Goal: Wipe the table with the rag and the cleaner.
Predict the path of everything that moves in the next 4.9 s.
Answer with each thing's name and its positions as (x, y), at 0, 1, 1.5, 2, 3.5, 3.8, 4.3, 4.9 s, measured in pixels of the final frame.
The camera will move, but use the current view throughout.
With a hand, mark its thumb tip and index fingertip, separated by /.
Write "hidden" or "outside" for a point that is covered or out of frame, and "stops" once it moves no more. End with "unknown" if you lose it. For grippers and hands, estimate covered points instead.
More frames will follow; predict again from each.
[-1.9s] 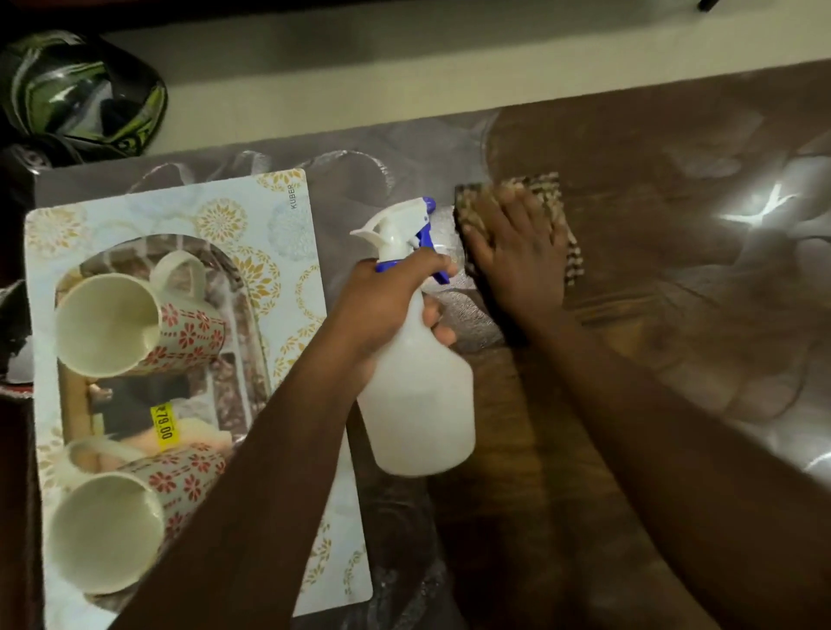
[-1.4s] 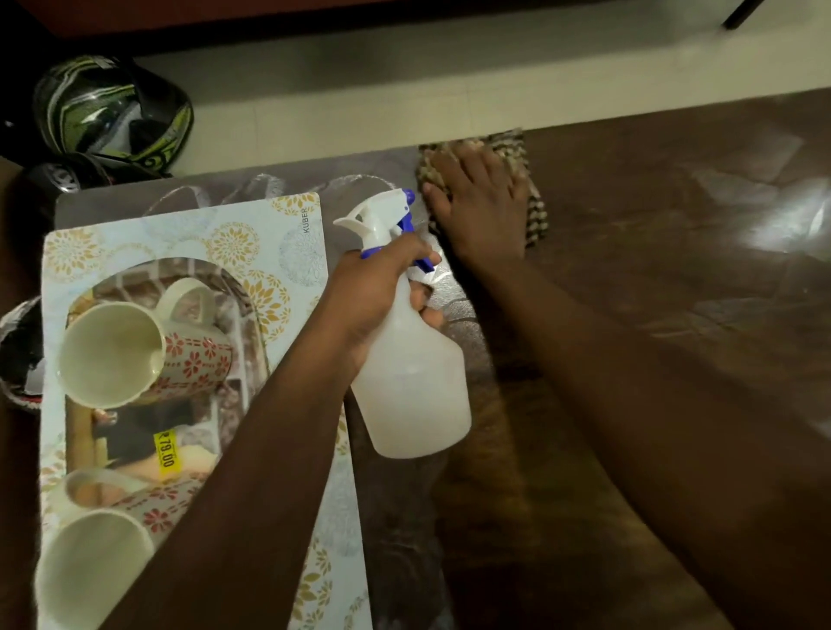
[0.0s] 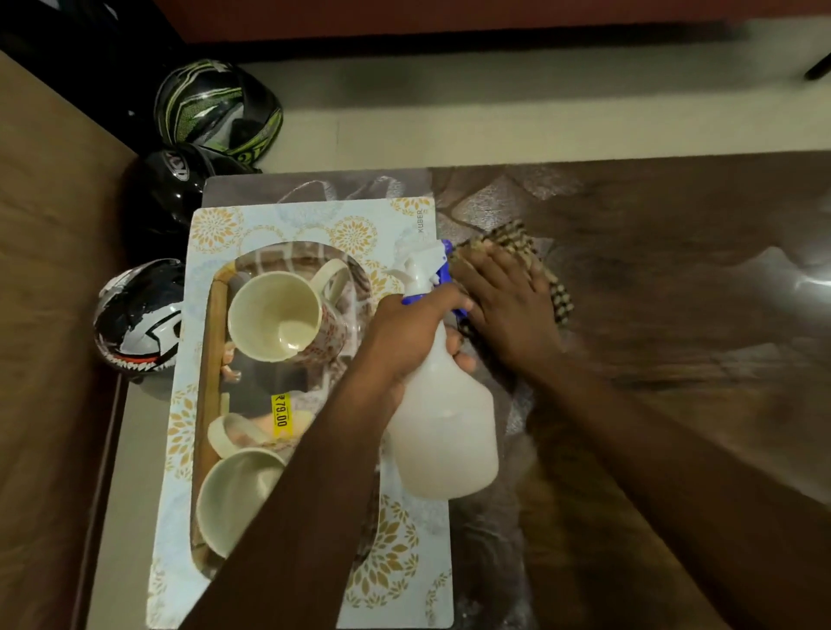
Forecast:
white spray bottle with blue trigger: (439, 396) (444, 499) (447, 604) outside outside outside outside outside
checkered rag: (513, 275) (553, 401) (560, 488) outside outside outside outside outside
left hand: (466, 304)/(470, 313) (496, 420)/(495, 424) (495, 525)/(504, 519) outside outside/(776, 604) outside outside outside
right hand: (461, 288)/(456, 258) (477, 409)/(474, 366) (487, 482)/(480, 437) outside/(479, 581) outside outside outside outside

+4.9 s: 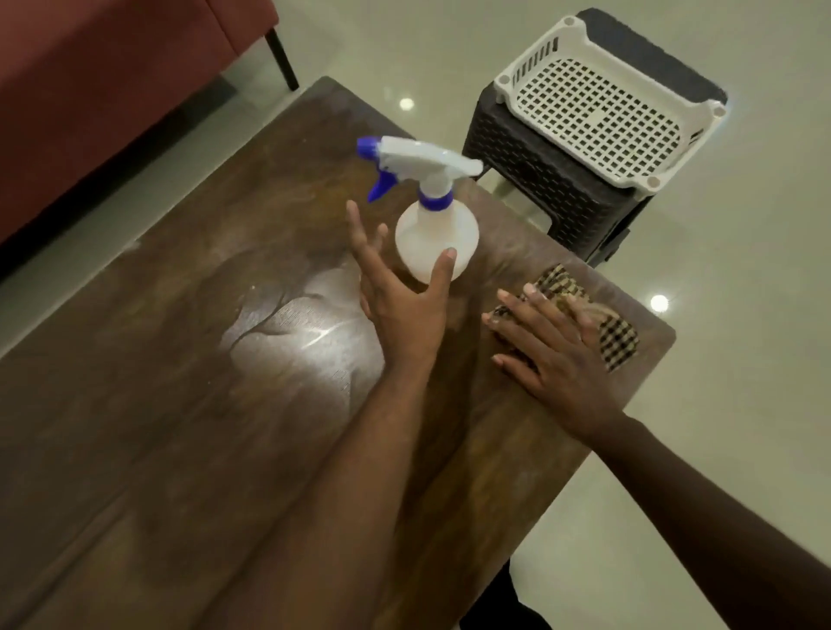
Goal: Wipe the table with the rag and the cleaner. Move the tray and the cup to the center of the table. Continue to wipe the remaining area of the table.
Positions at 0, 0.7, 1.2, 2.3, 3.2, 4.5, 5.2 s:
white spray bottle with blue trigger: (435, 221) (435, 221) (435, 221) (435, 221) (435, 221) (435, 221) (451, 234)
checkered rag: (571, 318) hidden hidden hidden (561, 318) (561, 318) (546, 345)
white placemat with gold floral pattern: outside outside outside outside (170, 503) outside outside
oval printed tray: outside outside outside outside (160, 521) (256, 412) (256, 412)
cream mug with red flowers: outside outside outside outside (91, 433) (194, 345) (194, 345)
cream mug with red flowers: outside outside outside outside (158, 565) (226, 467) (226, 467)
left hand: (458, 247)/(355, 205) outside outside outside outside/(91, 629) (430, 253)/(347, 180) (468, 239)/(384, 181)
right hand: (501, 349)/(495, 310) outside outside outside (238, 507)/(254, 462) (481, 356)/(498, 300) (503, 352)/(514, 319)

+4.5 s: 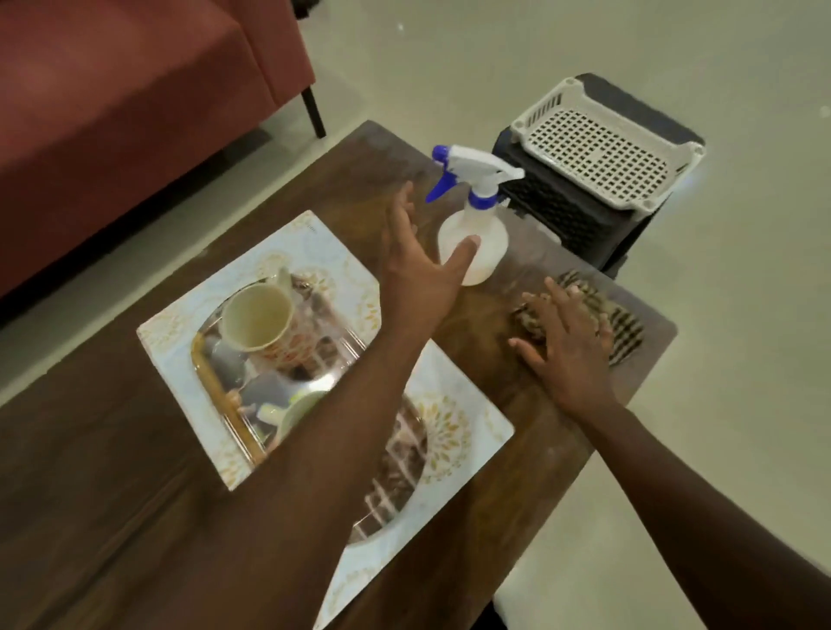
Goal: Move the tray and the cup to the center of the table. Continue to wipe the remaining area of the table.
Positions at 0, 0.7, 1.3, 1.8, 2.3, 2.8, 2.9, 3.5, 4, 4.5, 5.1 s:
white spray bottle with blue trigger: (475, 223) (484, 240) (184, 447) outside outside outside outside outside outside outside outside
checkered rag: (584, 321) (567, 339) (293, 516) outside outside outside outside outside outside outside outside
left hand: (483, 239)/(416, 185) (505, 238)/(437, 192) (116, 466)/(20, 421) outside outside outside outside outside outside outside outside
right hand: (515, 340)/(528, 292) (533, 338)/(541, 313) (218, 583)/(239, 504) outside outside outside outside outside outside outside outside

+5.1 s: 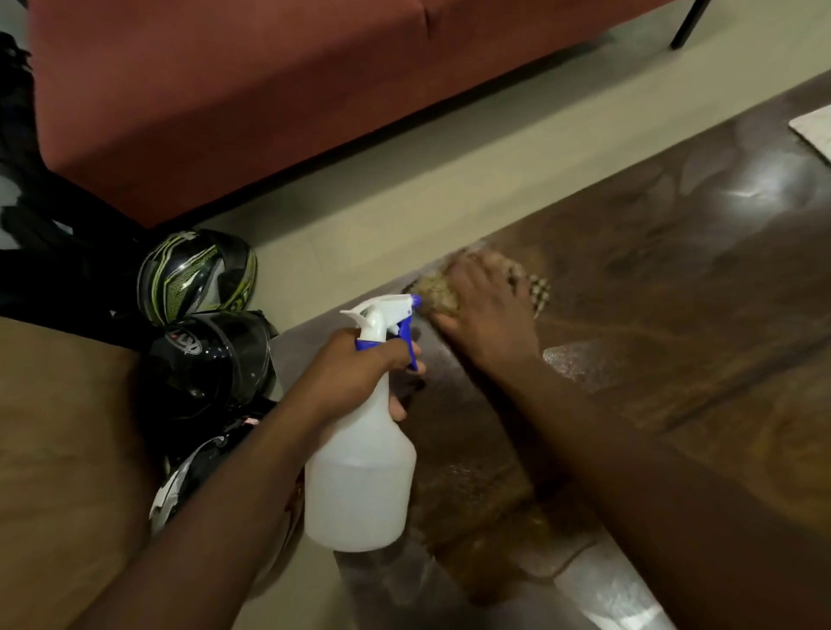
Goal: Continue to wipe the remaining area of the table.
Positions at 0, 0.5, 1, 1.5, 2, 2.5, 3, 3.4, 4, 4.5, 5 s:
white spray bottle with blue trigger: (364, 448) (326, 433) (351, 510) outside outside outside outside outside outside outside outside
checkered rag: (475, 288) (442, 302) (582, 387) (709, 486) (729, 536) outside outside outside outside outside outside
left hand: (403, 357)/(416, 357) (372, 341)/(387, 345) (411, 396)/(407, 413) (531, 559)/(528, 539) outside outside outside outside outside outside outside
right hand: (433, 309)/(452, 271) (409, 337)/(418, 293) (531, 410)/(548, 358) (653, 508)/(662, 447) (668, 559)/(672, 489) outside outside outside outside outside outside

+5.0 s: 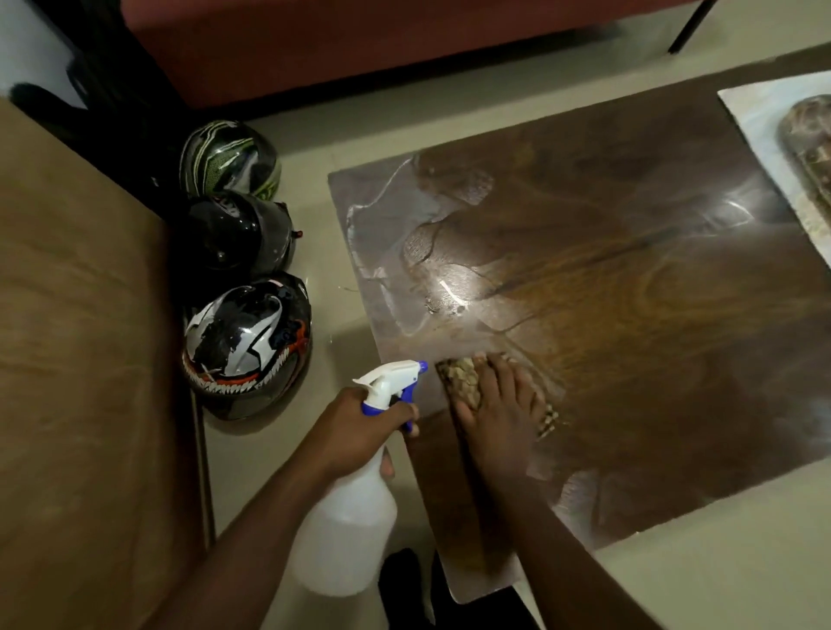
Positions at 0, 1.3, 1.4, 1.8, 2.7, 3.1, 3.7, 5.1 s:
white spray bottle with blue trigger: (351, 504) (320, 344) (309, 334) (290, 300) (280, 265) (292, 276) (326, 335) (454, 503)
checkered rag: (496, 390) (432, 306) (418, 313) (401, 288) (440, 189) (446, 211) (434, 351) (624, 448)
left hand: (414, 406)/(424, 366) (366, 255)/(372, 265) (353, 247)/(360, 258) (327, 217)/(329, 228) (307, 173)/(317, 180) (322, 187)/(327, 204) (370, 256)/(375, 270) (513, 422)/(513, 423)
right hand: (454, 399)/(477, 368) (388, 298)/(410, 275) (376, 309)/(390, 283) (365, 278)/(376, 244) (386, 166)/(415, 157) (385, 200)/(410, 186) (416, 344)/(423, 305) (601, 466)/(616, 430)

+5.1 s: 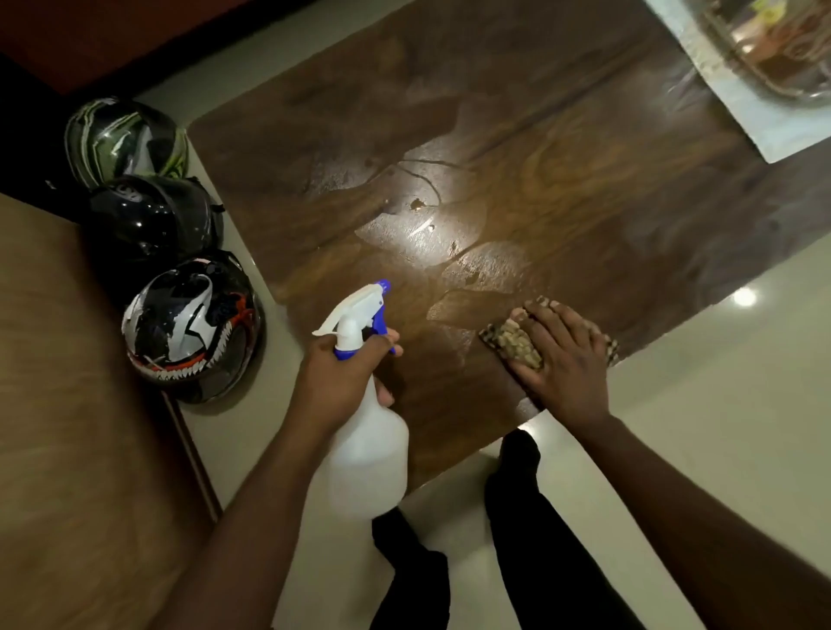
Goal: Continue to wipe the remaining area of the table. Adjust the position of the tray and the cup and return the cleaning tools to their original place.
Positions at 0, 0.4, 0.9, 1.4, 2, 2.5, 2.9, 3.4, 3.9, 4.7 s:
white spray bottle with blue trigger: (365, 426) (412, 368) (657, 42) outside outside outside outside stops
checkered rag: (543, 340) (507, 352) (738, 200) outside outside outside outside outside stops
white placemat with gold floral pattern: (760, 65) (760, 65) (760, 65) (760, 65) (760, 65) (760, 65) (760, 65) (760, 65) (760, 65) (759, 40)
oval printed tray: (776, 39) (776, 39) (776, 39) (776, 39) (776, 39) (776, 39) (776, 39) (776, 39) (776, 39) (741, 52)
cream mug with red flowers: hidden (818, 16) (818, 16) (818, 16) (818, 16) (818, 16) (818, 16) (818, 16) (818, 16) outside
left hand: (385, 335)/(391, 336) (409, 267)/(402, 266) outside outside outside outside outside outside outside outside
right hand: (509, 361)/(520, 323) (502, 351)/(500, 317) (826, 165)/(785, 122) outside outside outside outside outside outside outside

